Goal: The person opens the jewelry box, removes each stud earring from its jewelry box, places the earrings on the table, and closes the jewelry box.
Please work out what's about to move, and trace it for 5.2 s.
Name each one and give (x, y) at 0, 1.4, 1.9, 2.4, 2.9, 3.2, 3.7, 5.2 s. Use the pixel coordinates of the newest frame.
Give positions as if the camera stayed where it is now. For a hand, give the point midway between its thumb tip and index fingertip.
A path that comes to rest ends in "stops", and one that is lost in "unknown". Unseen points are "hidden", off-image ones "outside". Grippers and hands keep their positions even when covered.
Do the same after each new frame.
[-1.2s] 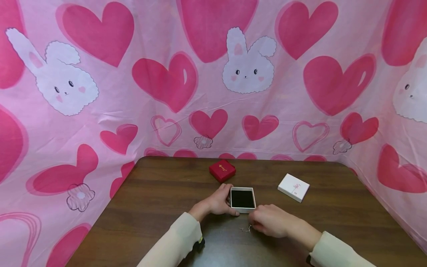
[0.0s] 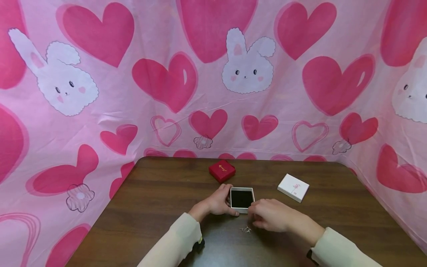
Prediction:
right hand: (253, 226) (266, 201) (274, 193) (281, 193) (289, 193) (291, 192) (288, 186) (282, 185)

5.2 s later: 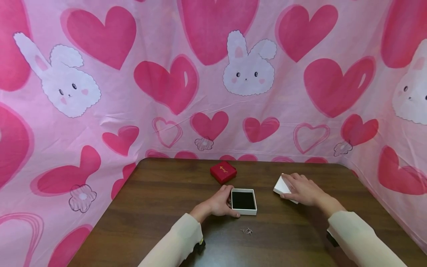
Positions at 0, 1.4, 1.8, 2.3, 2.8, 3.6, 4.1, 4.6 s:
white jewelry box lid: (288, 188) (272, 193) (271, 193) (269, 195) (268, 196) (266, 197) (264, 198) (263, 198)
right hand: (283, 187) (266, 193) (265, 194) (262, 196) (261, 197) (260, 198) (258, 200) (257, 200)

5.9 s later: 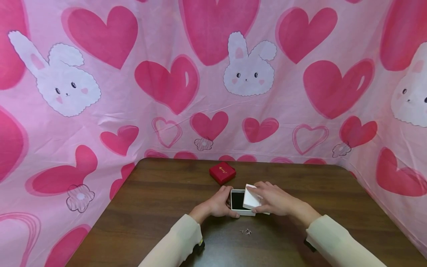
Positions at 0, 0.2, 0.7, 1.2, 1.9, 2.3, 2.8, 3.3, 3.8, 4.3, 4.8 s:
white jewelry box lid: (257, 198) (256, 198) (254, 199) (251, 198) (249, 198) (248, 198) (248, 198) (246, 198) (244, 199) stops
right hand: (251, 202) (250, 202) (248, 202) (245, 202) (243, 201) (242, 201) (241, 201) (239, 202) (237, 204) stops

